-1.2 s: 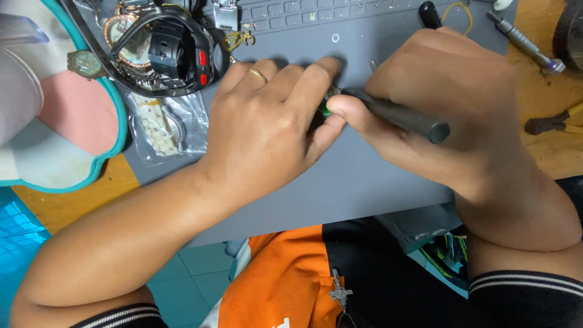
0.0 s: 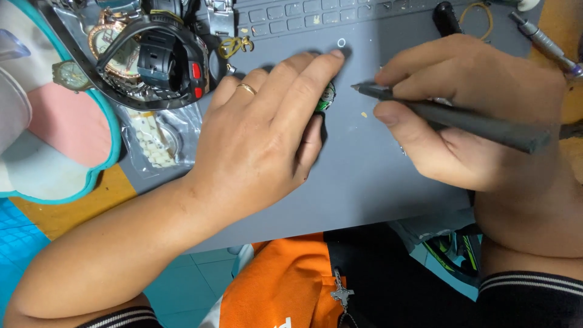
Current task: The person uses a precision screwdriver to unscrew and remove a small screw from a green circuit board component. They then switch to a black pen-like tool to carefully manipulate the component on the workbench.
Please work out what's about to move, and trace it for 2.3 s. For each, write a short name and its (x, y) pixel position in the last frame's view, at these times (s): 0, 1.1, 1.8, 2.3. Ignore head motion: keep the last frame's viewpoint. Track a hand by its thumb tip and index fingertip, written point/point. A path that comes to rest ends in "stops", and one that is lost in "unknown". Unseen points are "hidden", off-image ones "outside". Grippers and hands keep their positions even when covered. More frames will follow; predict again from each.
left hand: (312, 116)/(335, 57) (327, 101)/(334, 52) stops
right hand: (375, 100)/(385, 107) (378, 114)/(391, 89) (375, 116)/(387, 93) (378, 116)/(393, 93)

